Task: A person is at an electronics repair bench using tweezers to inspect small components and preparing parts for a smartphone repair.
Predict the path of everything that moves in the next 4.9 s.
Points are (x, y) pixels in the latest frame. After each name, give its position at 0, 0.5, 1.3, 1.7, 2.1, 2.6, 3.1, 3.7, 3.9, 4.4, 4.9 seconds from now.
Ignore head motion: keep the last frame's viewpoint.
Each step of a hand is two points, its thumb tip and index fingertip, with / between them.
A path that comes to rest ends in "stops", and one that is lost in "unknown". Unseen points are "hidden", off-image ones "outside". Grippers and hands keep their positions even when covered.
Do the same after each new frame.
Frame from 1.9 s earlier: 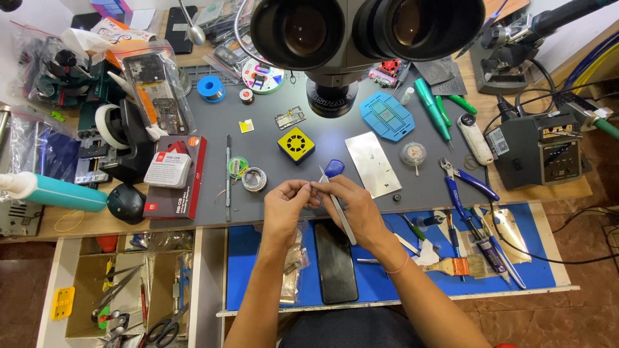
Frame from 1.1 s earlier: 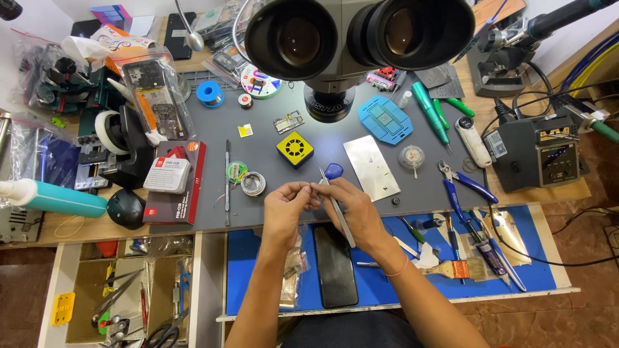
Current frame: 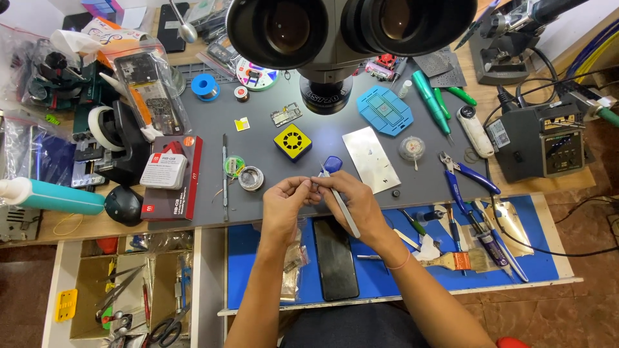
silver tweezers: (341, 205) (350, 198) (347, 203) (343, 201) (349, 200) (367, 186) (367, 191) (366, 190) (366, 191) (371, 189) (373, 189)
tiny electronic component: (311, 182) (316, 185) (313, 185) (315, 184) (315, 181) (299, 178) (305, 177) (316, 177) stops
left hand: (308, 182)/(311, 180) (314, 187)/(317, 185) (309, 186)/(313, 186) (310, 185)/(314, 183) (310, 181)/(316, 183) (297, 176)/(292, 182) (302, 177)/(298, 173) (308, 174)/(303, 170) stops
right hand: (322, 188)/(311, 179) (320, 181)/(317, 179) (319, 188)/(315, 180) (319, 185)/(317, 181) (322, 183)/(317, 174) (341, 172)/(331, 159) (333, 183)/(327, 169) (333, 183)/(331, 169) stops

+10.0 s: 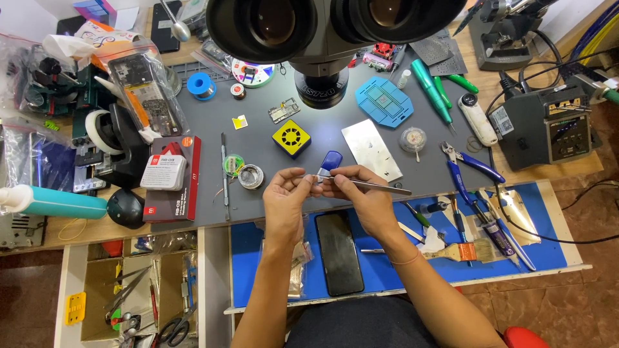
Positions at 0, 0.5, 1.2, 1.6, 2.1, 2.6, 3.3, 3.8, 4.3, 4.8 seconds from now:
silver tweezers: (367, 184) (367, 184) (362, 195) (361, 196) (359, 195) (365, 196) (397, 213) (353, 236) (356, 243) (356, 243)
dark syringe with clear flange: (438, 205) (438, 205) (438, 205) (438, 205) (438, 205) (438, 205) (438, 205) (438, 205) (446, 212) (454, 220)
left hand: (311, 178)/(302, 168) (313, 178)/(302, 167) (314, 181)/(300, 165) (315, 181)/(301, 165) (313, 181)/(302, 166) (310, 179)/(300, 168) (318, 171)/(311, 164) (298, 168)/(302, 163) stops
right hand: (334, 176)/(329, 169) (337, 173)/(331, 168) (327, 186)/(327, 174) (327, 186)/(326, 175) (326, 187)/(326, 178) (327, 184)/(327, 173) (383, 193)/(367, 193) (367, 237)/(369, 231) (396, 188)/(401, 181) (439, 218)/(449, 206)

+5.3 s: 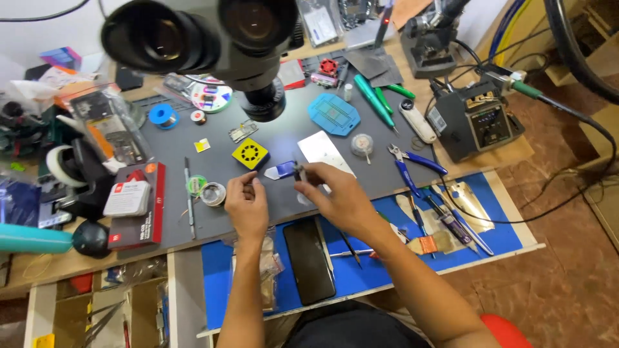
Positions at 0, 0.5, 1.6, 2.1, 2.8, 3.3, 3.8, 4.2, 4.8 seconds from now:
dark syringe with clear flange: (302, 181) (260, 189) (419, 207) (341, 208) (329, 227) (343, 214) (292, 118) stops
crumpled white tissue: (398, 233) (398, 233) (393, 238) (319, 198) (309, 212) (264, 197) (270, 187) (261, 189) (262, 200)
yellow and blue UV lamp: (251, 155) (251, 155) (251, 155) (251, 155) (251, 155) (251, 155) (251, 155) (249, 156) (386, 160)
left hand: (254, 182)/(256, 175) (245, 184)/(249, 175) (395, 249)/(387, 225) (306, 207)/(311, 192) (296, 216)/(302, 217) (258, 202)/(260, 203) (263, 194)/(262, 190) (252, 194)/(252, 189) (340, 191)/(337, 181)
right hand: (300, 187)/(302, 174) (256, 195)/(254, 181) (410, 209)/(417, 193) (344, 217)/(337, 200) (317, 232)/(322, 225) (336, 209)/(336, 217) (286, 120)/(293, 105) (242, 168)/(248, 137) (384, 154)/(384, 135)

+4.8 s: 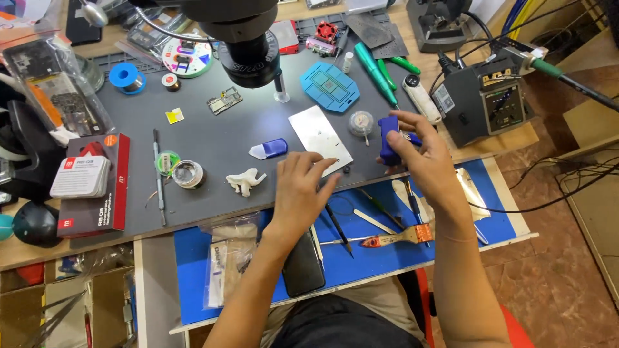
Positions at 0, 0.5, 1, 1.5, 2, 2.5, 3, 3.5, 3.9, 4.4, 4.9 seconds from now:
yellow and blue UV lamp: (391, 140) (387, 154) (359, 158) (354, 152) (363, 150) (345, 151) (342, 151) (341, 154) stops
small black cap: (346, 170) (317, 156) (257, 151) (251, 157) (251, 158) (254, 158) (254, 159) (254, 158) (247, 159) (184, 168) (230, 184)
left hand: (335, 174)/(332, 163) (310, 155)/(321, 149) (251, 154)/(256, 147) (248, 161)/(249, 152) (250, 164)/(251, 154) (252, 164)/(252, 154) (252, 163)/(252, 153) (252, 163)/(252, 153) (247, 165)/(245, 154) (185, 174)/(179, 161) (230, 188)/(228, 177)
right hand: (391, 133)/(390, 112) (404, 158)/(385, 134) (365, 160)/(360, 129) (353, 157)/(352, 135) (369, 136)/(357, 149) (338, 154)/(350, 136) (332, 156)/(347, 132) (327, 166)/(343, 134) (336, 165)/(353, 142) (294, 208)/(294, 196) (250, 170)/(243, 163)

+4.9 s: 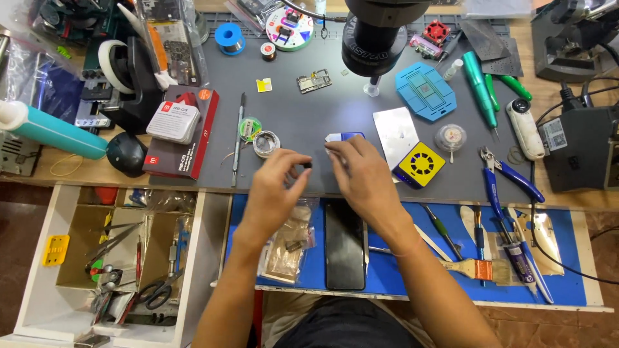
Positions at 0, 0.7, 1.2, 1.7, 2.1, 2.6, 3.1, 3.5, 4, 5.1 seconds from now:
small black cap: (307, 164) (325, 168) stops
small white paste jar: (266, 144) (266, 144) (293, 155) (346, 201) (344, 198) (342, 199) (336, 192) (344, 187) (344, 181) (477, 132)
round translucent jar lid: (450, 137) (450, 137) (464, 130) (352, 198) (349, 197) (354, 203) (348, 195) (352, 190) (351, 184) (478, 127)
left hand: (307, 168)/(309, 158) (294, 158)/(265, 125) (308, 168)/(286, 131) (351, 221)/(339, 164) (349, 220)/(341, 164) (342, 216)/(340, 183) (323, 185)/(344, 174) (338, 196)/(345, 168) (335, 190)/(343, 165) (240, 147)/(233, 136)
right hand: (331, 156)/(325, 147) (472, 209)/(470, 198) (448, 140)/(467, 115) (362, 215)/(340, 188) (348, 216)/(347, 182) (365, 220)/(345, 187) (370, 211)/(347, 195) (354, 202)/(357, 167) (364, 190)/(369, 174) (465, 142)/(482, 114)

